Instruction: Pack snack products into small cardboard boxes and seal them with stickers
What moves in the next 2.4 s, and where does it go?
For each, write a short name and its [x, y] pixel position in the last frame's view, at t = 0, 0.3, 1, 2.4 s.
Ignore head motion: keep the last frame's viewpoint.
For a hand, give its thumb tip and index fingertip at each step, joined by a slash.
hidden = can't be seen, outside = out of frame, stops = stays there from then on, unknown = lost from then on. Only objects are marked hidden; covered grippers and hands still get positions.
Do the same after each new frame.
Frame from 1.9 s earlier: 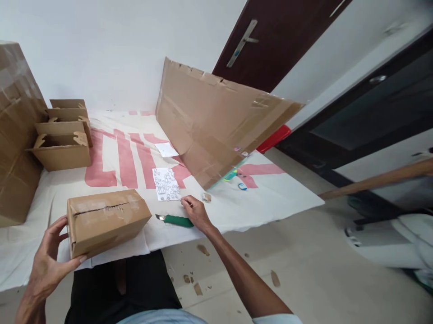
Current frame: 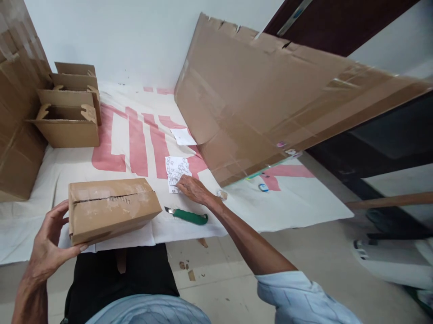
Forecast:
small closed cardboard box: [112, 210] [115, 210] [104, 229] [107, 228]
left hand: [86, 237]/[69, 204] [88, 240]/[72, 205] [107, 251]/[85, 218] [84, 259]/[66, 230]
right hand: [178, 183]/[184, 191] [184, 176]/[185, 184] [117, 218]/[109, 223] [123, 218]/[118, 208]

